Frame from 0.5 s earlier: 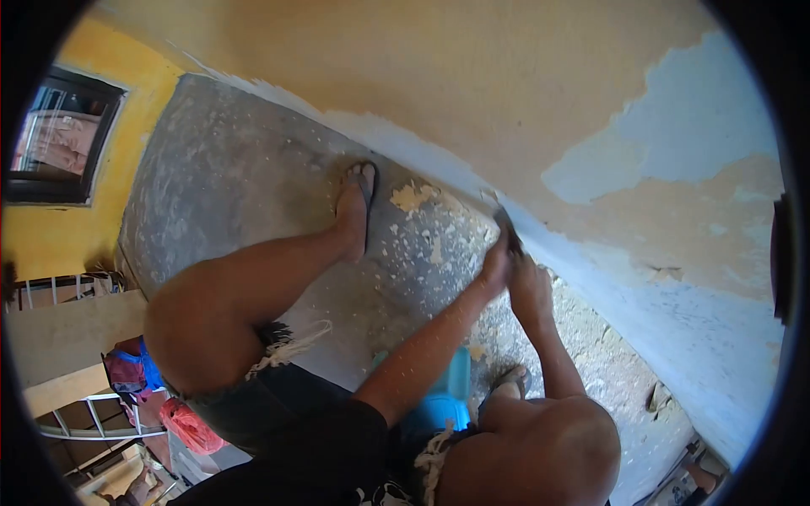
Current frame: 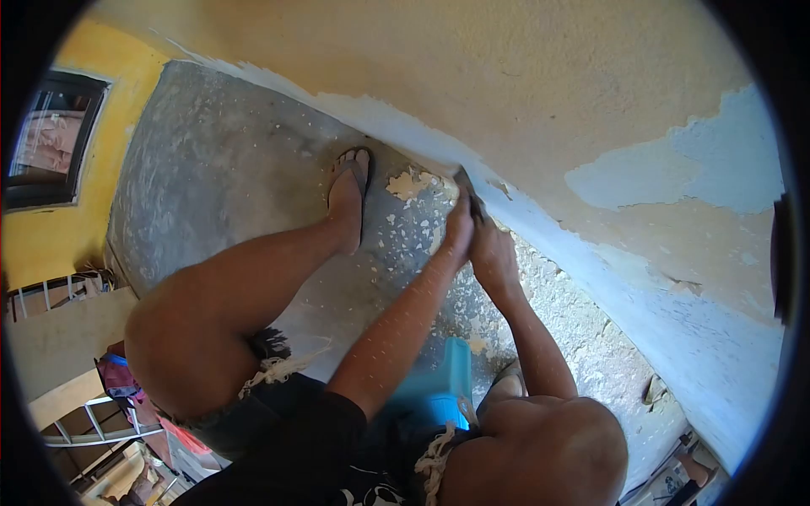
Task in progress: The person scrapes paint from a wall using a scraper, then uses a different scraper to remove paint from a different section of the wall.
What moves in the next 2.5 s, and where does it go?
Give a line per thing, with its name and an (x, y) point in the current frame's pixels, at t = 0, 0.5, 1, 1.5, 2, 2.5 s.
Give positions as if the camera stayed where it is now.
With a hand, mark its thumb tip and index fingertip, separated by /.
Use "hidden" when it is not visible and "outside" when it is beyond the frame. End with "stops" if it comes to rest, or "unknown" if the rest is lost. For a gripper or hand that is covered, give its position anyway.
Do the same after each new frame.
metal paint scraper: (470, 194) (472, 185) (492, 204) (515, 219) (493, 204) (467, 193)
left hand: (462, 185)/(487, 191) (462, 181)/(488, 184) (483, 201)/(497, 204) (505, 205)/(510, 206) (482, 190)/(502, 199) (461, 183)/(482, 193)
right hand: (479, 228)/(480, 213) (482, 234)/(482, 232) (501, 256)/(498, 239) (517, 266)/(515, 252) (500, 247)/(500, 236) (479, 236)/(484, 208)

